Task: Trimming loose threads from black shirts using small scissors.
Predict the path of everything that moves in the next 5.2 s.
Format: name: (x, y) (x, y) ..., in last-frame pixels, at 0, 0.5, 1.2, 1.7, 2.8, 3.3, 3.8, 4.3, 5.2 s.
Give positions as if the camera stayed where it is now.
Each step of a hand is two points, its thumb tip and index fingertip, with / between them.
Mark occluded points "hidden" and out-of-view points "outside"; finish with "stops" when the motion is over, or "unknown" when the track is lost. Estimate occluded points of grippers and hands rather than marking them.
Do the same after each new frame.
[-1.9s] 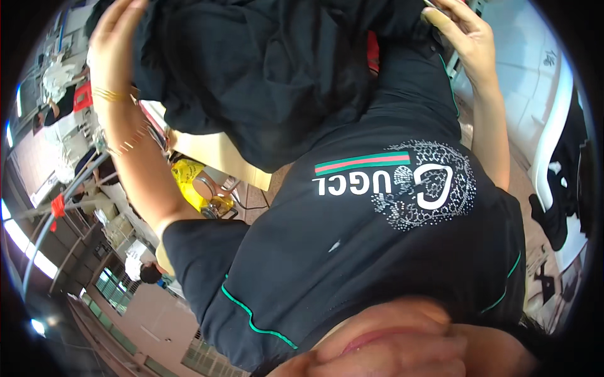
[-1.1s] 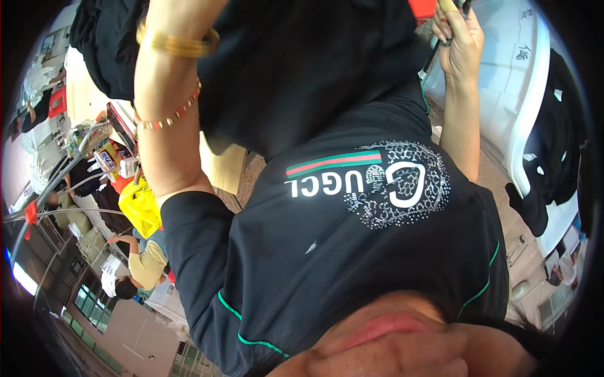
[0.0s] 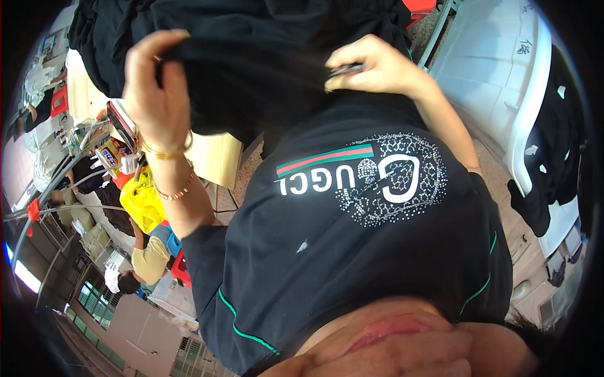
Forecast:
small thread snips: (345, 70) (456, 9) hidden hidden outside outside outside outside (355, 7)
black buttoned shirt: (255, 80) (309, 32) (299, 18) (241, 54) (314, 36) (311, 36) (326, 47) (342, 37) (325, 58)
right hand: (337, 84)/(342, 73) outside outside/(459, 3) outside outside (333, 4)/outside (357, 9)/outside outside (351, 24)/outside

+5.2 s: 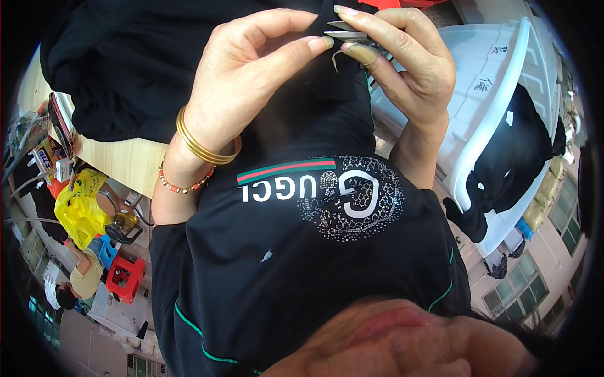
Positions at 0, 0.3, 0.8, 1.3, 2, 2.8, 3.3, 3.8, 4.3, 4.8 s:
small thread snips: (355, 36) (356, 36) (367, 20) (358, 40) (347, 66) (341, 66) (443, 44) (407, 42) (396, 46) (381, 50)
black buttoned shirt: (307, 80) (306, 82) (305, 83) (315, 76) (307, 92) (302, 34) (197, 42) (159, 53) (155, 46) (155, 46)
right hand: (342, 50)/(342, 4) (343, 49)/(343, 5) (331, 37)/(335, 32) outside (340, 76)/(342, 46) (341, 78)/(345, 51) (432, 55)/(444, 37) (393, 45)/(402, 26) (390, 40)/(389, 28) (366, 43)/(373, 31)

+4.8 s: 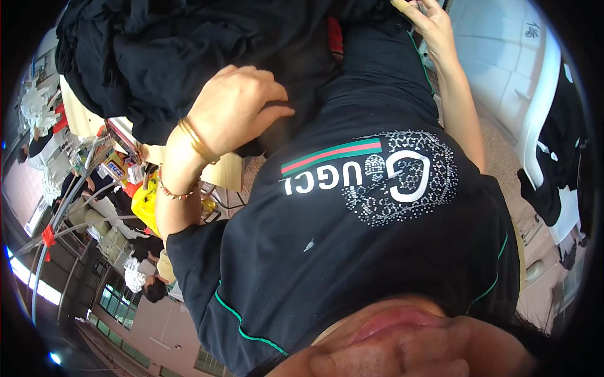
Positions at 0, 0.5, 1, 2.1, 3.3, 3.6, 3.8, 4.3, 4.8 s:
small thread snips: (415, 5) (417, 13) (461, 19) hidden (445, 20) (439, 23) (433, 27) (418, 32) (414, 32)
black buttoned shirt: (363, 11) (366, 9) (367, 9) outside (360, 20) (355, 34) (368, 27) (380, 34) (379, 34)
left hand: (282, 111)/(276, 99) outside outside outside (350, 19)/(355, 4) (356, 24)/(364, 10) (361, 15)/outside (384, 27)/outside (386, 31)/outside
right hand: (396, 1)/outside (399, 15)/(400, 10) (441, 12)/(431, 1) unknown

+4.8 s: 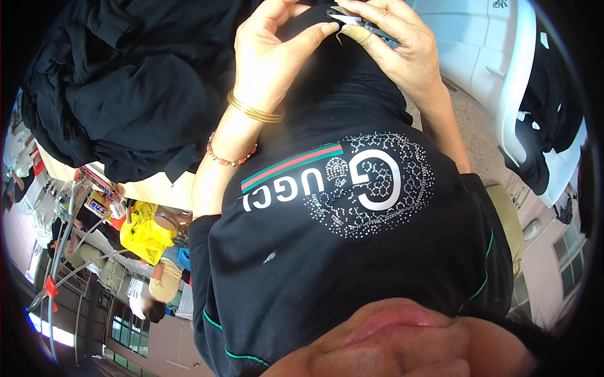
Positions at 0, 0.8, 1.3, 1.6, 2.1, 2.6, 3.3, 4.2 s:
small thread snips: (362, 25) (401, 8) (378, 11) (359, 5) outside outside outside (325, 16)
black buttoned shirt: (311, 42) (311, 34) (303, 29) (291, 20) (281, 15) (283, 15) (297, 26) (288, 46)
left hand: (331, 28)/outside (310, 30)/(311, 0) (247, 3)/outside (242, 2)/outside (228, 4)/outside (230, 2)/outside (260, 7)/outside (280, 6)/outside
right hand: (350, 28)/outside (369, 4)/outside (358, 19)/outside (340, 10)/outside (325, 3)/outside (331, 1)/outside outside (325, 25)/outside

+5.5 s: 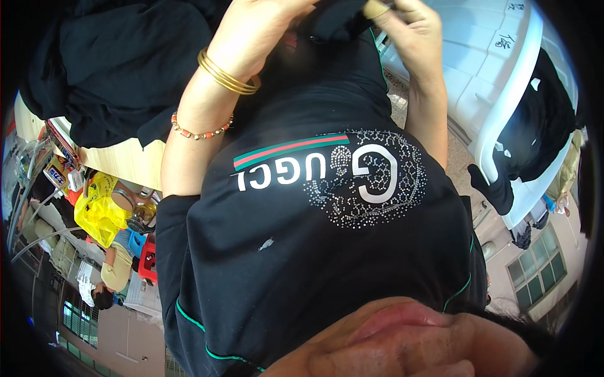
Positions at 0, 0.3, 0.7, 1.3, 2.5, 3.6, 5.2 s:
small thread snips: hidden hidden hidden (372, 19) (357, 13) (398, 3) hidden
black buttoned shirt: (321, 24) (327, 19) (335, 19) (328, 29) (321, 30) (170, 19) hidden
left hand: outside (305, 6)/outside (322, 15)/outside (328, 9)/outside (334, 11)/outside unknown
right hand: (368, 4)/(371, 3) outside outside (366, 29)/outside (364, 21)/outside (377, 4)/outside unknown

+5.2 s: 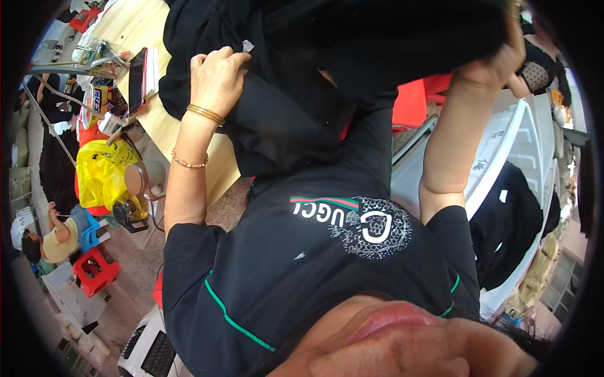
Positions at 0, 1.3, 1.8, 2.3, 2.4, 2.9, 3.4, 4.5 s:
small thread snips: hidden hidden hidden hidden hidden (452, 109) (443, 112) (370, 88)
black buttoned shirt: (330, 61) (339, 101) (361, 105) (363, 110) (361, 111) (362, 113) (362, 111) (327, 108)
left hand: (242, 69)/(246, 58) (305, 53)/(318, 58) (363, 81)/(372, 48) (360, 105)/(381, 86) (365, 112)/(387, 88) (345, 119)/(378, 108) (345, 123)/(368, 114) (337, 66)/(352, 70)

